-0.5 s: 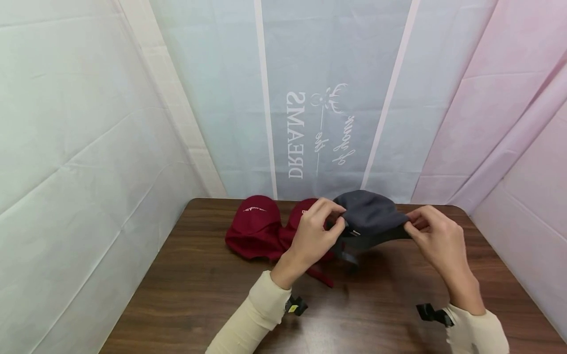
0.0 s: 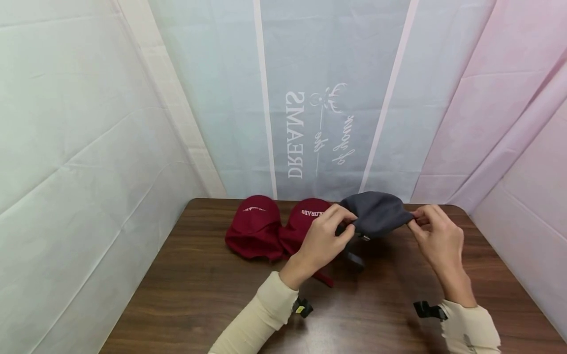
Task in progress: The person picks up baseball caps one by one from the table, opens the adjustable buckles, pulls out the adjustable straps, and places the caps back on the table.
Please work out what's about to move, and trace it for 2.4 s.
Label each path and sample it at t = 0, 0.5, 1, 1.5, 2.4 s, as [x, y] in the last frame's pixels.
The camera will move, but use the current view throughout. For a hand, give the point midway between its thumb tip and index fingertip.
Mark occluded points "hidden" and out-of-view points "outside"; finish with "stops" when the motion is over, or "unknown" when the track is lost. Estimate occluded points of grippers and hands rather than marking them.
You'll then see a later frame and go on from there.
dark gray baseball cap: [375, 215] [378, 221] [375, 227] [373, 230] [369, 231]
left hand: [360, 224] [370, 233] [376, 239] [381, 248] [376, 258]
right hand: [421, 219] [418, 224] [415, 228] [413, 231] [406, 234]

